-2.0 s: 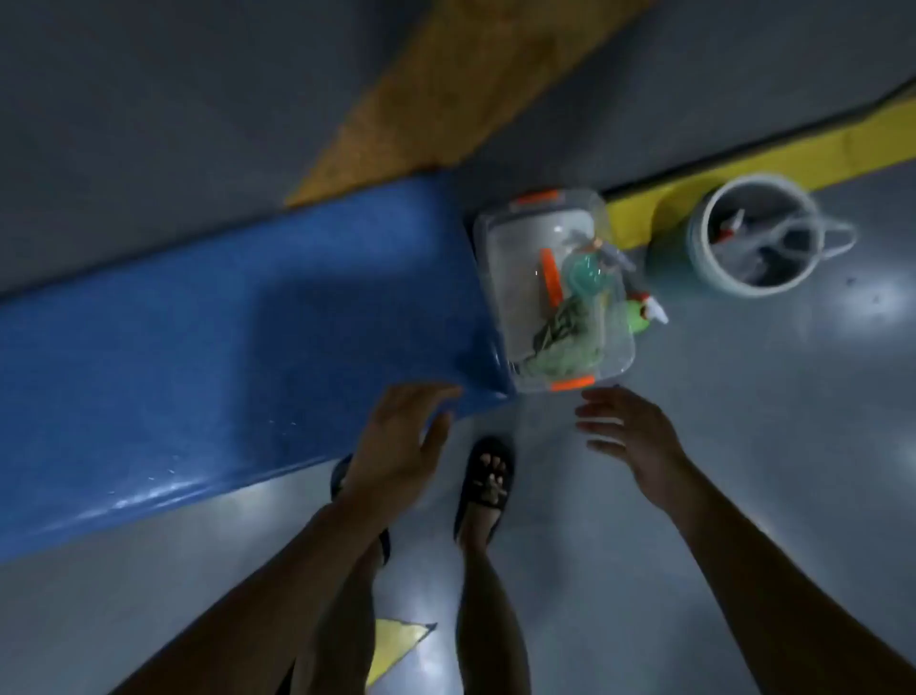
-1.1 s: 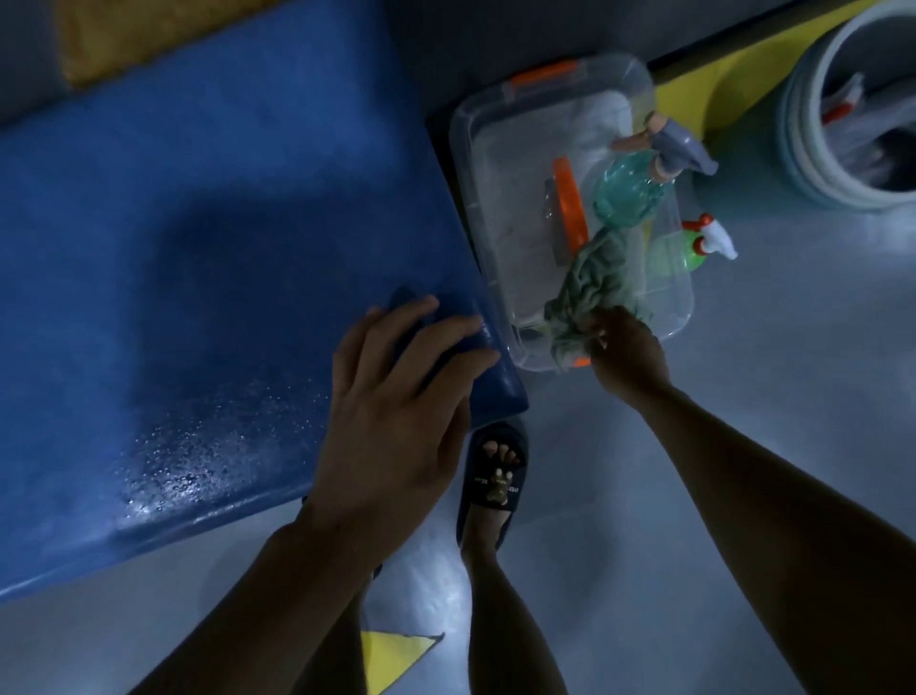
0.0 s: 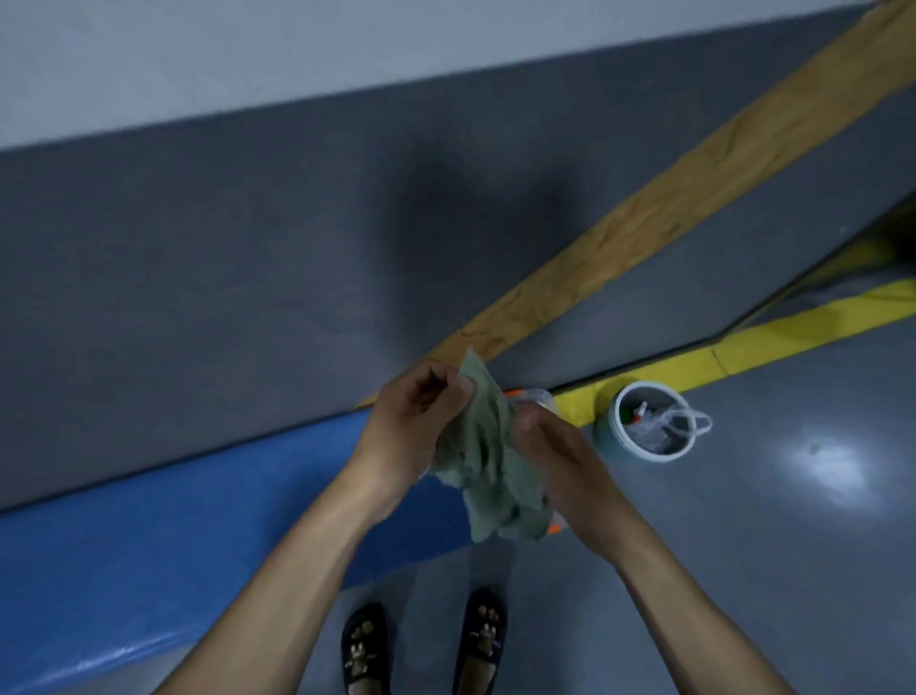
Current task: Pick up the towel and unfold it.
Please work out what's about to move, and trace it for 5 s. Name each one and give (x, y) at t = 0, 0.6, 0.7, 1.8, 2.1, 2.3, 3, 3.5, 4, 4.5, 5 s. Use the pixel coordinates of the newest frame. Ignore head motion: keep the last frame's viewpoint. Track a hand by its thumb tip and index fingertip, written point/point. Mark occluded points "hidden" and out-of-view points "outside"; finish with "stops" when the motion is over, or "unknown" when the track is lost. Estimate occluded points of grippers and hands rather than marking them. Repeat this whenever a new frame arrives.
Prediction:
light green towel: (490, 456) (392, 444) (399, 435) (376, 461) (350, 438) (323, 432) (297, 447) (344, 465) (382, 524) (401, 444) (411, 416)
left hand: (466, 381)/(466, 400) (359, 419)/(379, 396) (322, 353)/(336, 373) (215, 407)/(155, 437) (162, 372)/(160, 374) (95, 359)/(124, 375) (23, 399)/(85, 411) (130, 418)/(157, 442) (303, 433)/(314, 434) (364, 498)/(346, 398) (292, 407)/(295, 395)
right hand: (505, 422)/(501, 440) (435, 370)/(411, 363) (435, 357)/(411, 351) (465, 408)/(489, 418) (495, 418)/(515, 402) (499, 374)/(512, 390) (484, 374)/(471, 376) (469, 361)/(476, 386) (299, 493)/(312, 419) (394, 380)/(358, 399) (485, 324)/(458, 327)

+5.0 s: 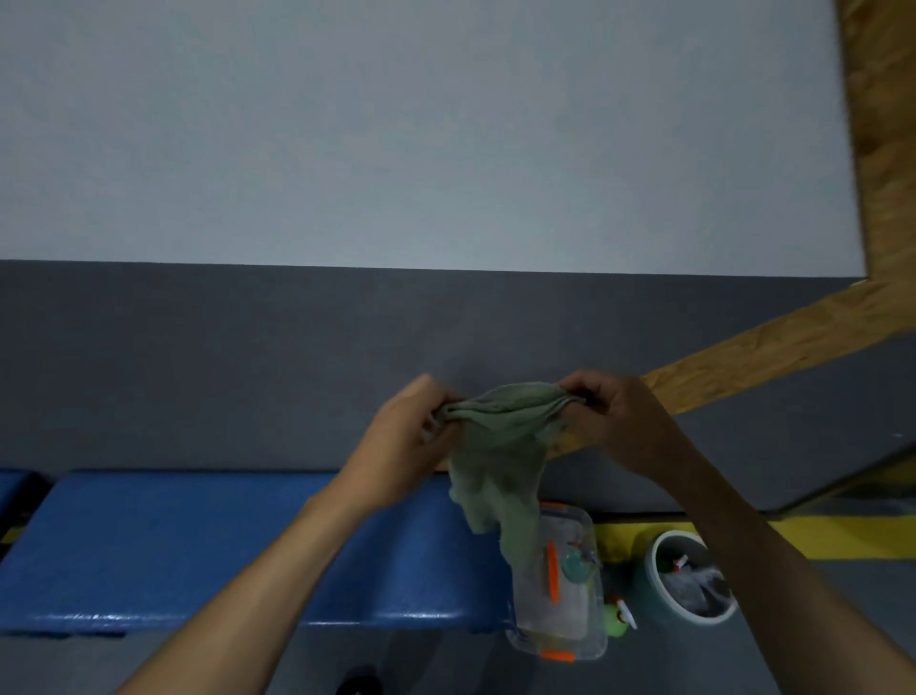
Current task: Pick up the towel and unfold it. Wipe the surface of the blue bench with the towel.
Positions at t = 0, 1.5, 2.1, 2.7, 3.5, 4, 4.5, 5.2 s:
light green towel: (504, 451) (473, 460) (433, 487) (386, 572) (469, 645) (533, 622) (509, 591) (495, 590)
left hand: (458, 420)/(461, 415) (439, 447)/(439, 447) (411, 486)/(404, 434) (366, 586)/(374, 541) (461, 654)/(459, 644) (421, 614)/(425, 593) (404, 594)/(403, 564) (405, 596)/(403, 563)
right hand: (561, 407)/(547, 404) (511, 441)/(517, 439) (448, 474)/(437, 473) (404, 565)/(406, 534) (491, 630)/(463, 635) (535, 608)/(541, 614) (507, 598)/(519, 582) (492, 610)/(499, 581)

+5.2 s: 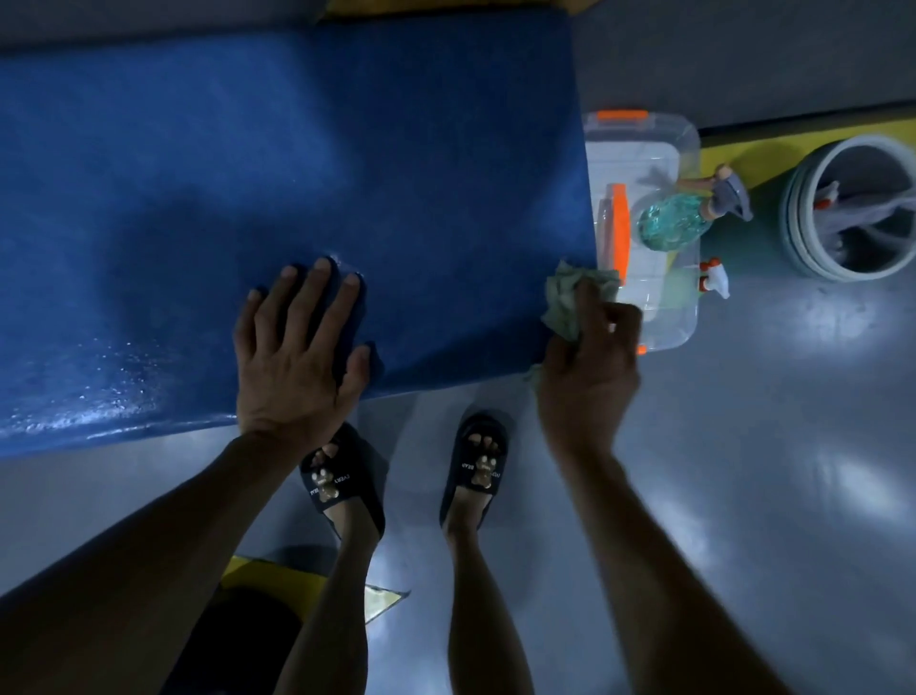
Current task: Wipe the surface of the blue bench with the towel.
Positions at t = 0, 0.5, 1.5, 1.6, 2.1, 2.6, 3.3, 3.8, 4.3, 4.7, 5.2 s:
light green towel: (572, 304) (563, 315) (457, 283) (420, 313) (462, 284) (605, 313) (523, 231) (536, 230) (556, 162) (414, 189) (327, 167)
left hand: (361, 344)/(340, 275) (360, 342)/(339, 274) (363, 343)/(343, 277) (362, 342)/(340, 276) (361, 342)/(339, 279) (361, 341)/(340, 277) (362, 340)/(342, 276) (361, 343)/(343, 274) (360, 345)/(341, 275) (318, 318)/(309, 242) (302, 295)/(284, 166)
right hand: (567, 343)/(582, 284) (585, 362)/(572, 297) (457, 317)/(450, 253) (416, 347)/(387, 294) (463, 312)/(454, 251) (608, 343)/(623, 283) (508, 276)/(524, 207) (544, 280)/(542, 207) (570, 191)/(570, 126) (453, 234)/(411, 165) (347, 221)/(320, 153)

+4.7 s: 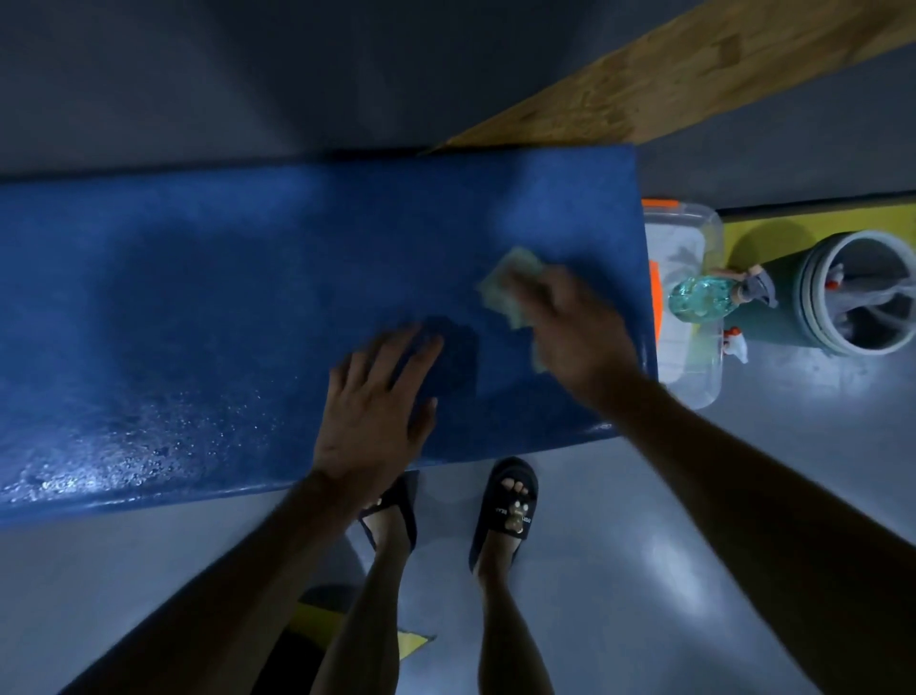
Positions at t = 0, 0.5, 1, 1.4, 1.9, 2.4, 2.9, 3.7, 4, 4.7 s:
light green towel: (512, 289) (446, 272) (470, 230) (599, 195) (584, 162) (621, 167) (620, 191) (573, 152) (467, 267) (594, 299)
left hand: (430, 396)/(429, 333) (410, 373)/(409, 269) (405, 379)/(403, 276) stops
right hand: (542, 327)/(512, 272) (458, 315)/(441, 261) (457, 277)/(472, 208) (604, 233)/(614, 173) (611, 198)/(589, 135) (633, 191)/(634, 146) (644, 213)/(636, 175) (598, 183)/(588, 141) (494, 298)/(458, 258) (632, 326)/(599, 289)

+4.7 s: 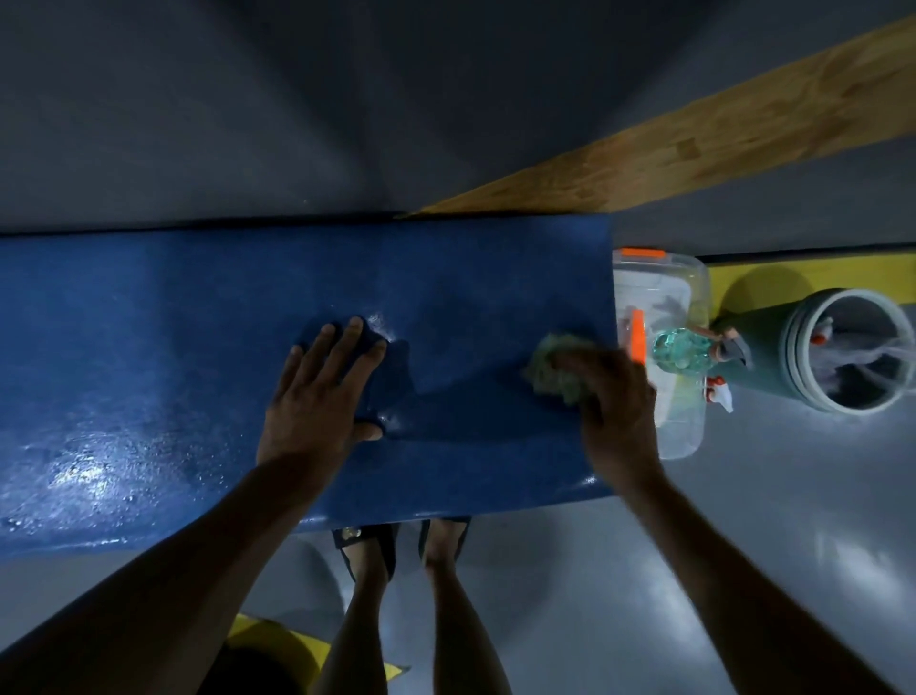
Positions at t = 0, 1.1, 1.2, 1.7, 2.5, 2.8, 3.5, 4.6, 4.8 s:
light green towel: (560, 368) (581, 427) (583, 378) (582, 454) (543, 442) (363, 466) (277, 490) (456, 377) (257, 383)
left hand: (372, 438)/(372, 342) (372, 434)/(370, 342) (373, 435)/(370, 342) (370, 436)/(369, 343) (278, 474)/(274, 371) (222, 538)/(224, 410) (226, 523)/(216, 409) (232, 514)/(218, 398) (229, 521)/(219, 403)
right hand: (596, 397)/(564, 359) (619, 455)/(589, 410) (621, 404)/(595, 355) (609, 501)/(593, 447) (563, 482)/(559, 430) (343, 511)/(360, 460) (266, 527)/(275, 481) (439, 431)/(463, 363) (248, 432)/(261, 372)

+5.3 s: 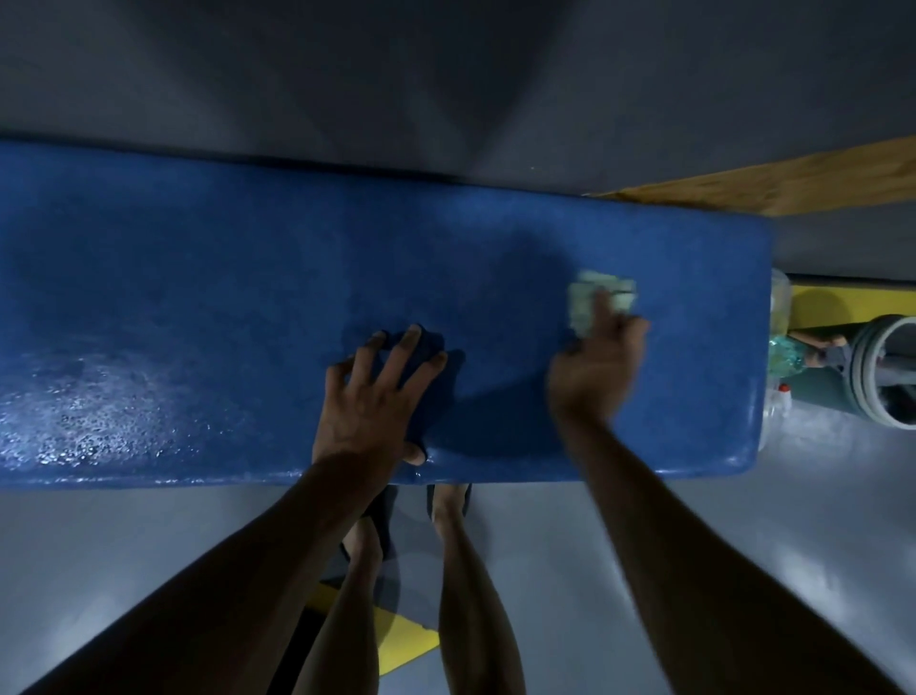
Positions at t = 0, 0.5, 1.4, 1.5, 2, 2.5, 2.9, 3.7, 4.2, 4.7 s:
light green towel: (598, 301) (625, 257) (491, 197) (430, 196) (599, 206) (606, 214) (507, 197) (379, 184) (437, 192) (283, 179)
left hand: (427, 457)/(437, 345) (423, 459)/(435, 345) (373, 398)/(381, 291) (373, 399)/(381, 292) (375, 394)/(381, 289) (383, 384)/(385, 279) (369, 389)/(374, 289) (247, 366)/(233, 261) stops
right hand: (571, 347)/(596, 292) (631, 301)/(638, 237) (493, 234)/(493, 191) (437, 231)/(431, 191) (585, 246)/(600, 195) (619, 242)/(622, 192) (509, 227)/(515, 198) (379, 215)/(384, 183) (453, 234)/(447, 185) (313, 224)/(291, 173)

